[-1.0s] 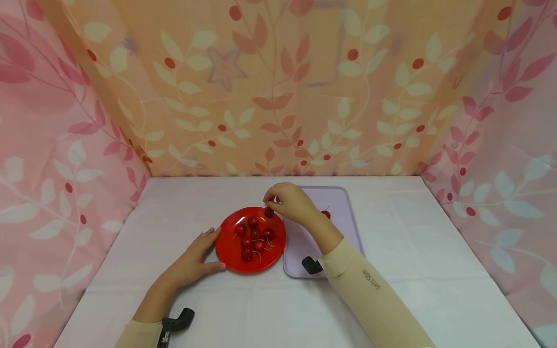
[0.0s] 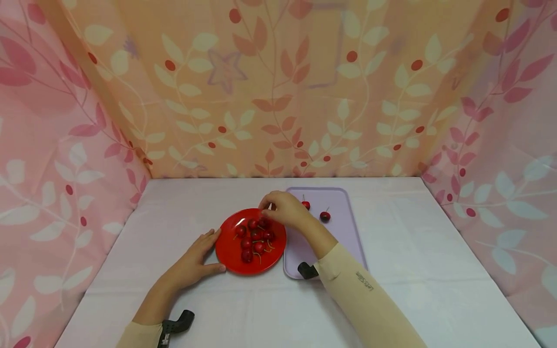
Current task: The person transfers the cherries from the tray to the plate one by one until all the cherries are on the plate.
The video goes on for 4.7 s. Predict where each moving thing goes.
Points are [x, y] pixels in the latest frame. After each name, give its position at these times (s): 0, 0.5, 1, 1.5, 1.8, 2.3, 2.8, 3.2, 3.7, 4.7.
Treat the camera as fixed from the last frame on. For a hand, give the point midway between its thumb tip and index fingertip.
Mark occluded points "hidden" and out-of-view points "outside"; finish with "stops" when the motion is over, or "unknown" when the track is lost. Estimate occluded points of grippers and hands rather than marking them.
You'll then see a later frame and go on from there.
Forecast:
red cherry with stem: [325, 217] [325, 217] [325, 217] [325, 217] [325, 217] [325, 217] [324, 219] [316, 206] [315, 201] [290, 211]
right hand: [260, 211] [274, 209] [297, 198] [319, 192] [327, 198] [329, 207] [328, 210] [328, 213] [323, 208] [297, 213]

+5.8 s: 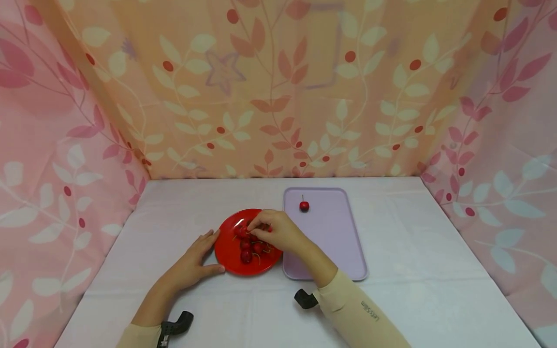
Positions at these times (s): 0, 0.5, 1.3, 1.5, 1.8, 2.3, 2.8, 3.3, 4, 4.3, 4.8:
red cherry with stem: [241, 232] [236, 244] [231, 254] stops
right hand: [249, 233] [238, 244] [236, 255] [235, 256] [237, 255] [246, 245] [272, 218] [299, 192] [305, 195] [304, 198] [305, 201]

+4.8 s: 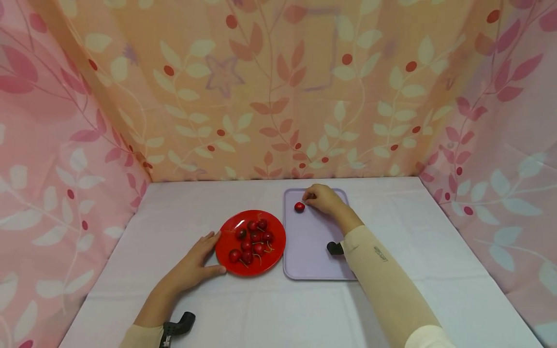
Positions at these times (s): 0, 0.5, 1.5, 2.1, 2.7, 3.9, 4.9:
red cherry with stem: [299, 207] [297, 205] [286, 208] [267, 213] [250, 225] [235, 240] [236, 240]
right hand: [305, 202] [307, 203] [296, 205] [277, 211] [252, 222] [235, 234] [256, 226]

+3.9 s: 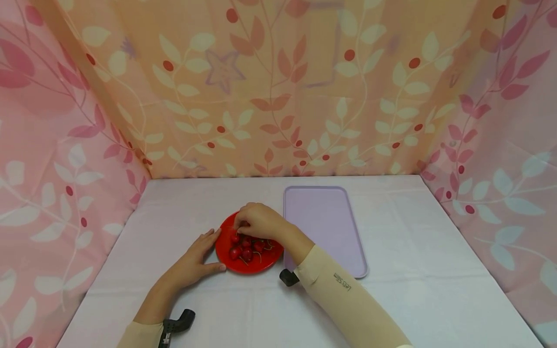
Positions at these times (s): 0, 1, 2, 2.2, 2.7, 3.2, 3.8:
right hand: [235, 232] [257, 224] [299, 232] [308, 235] [340, 239] [369, 238] [383, 238]

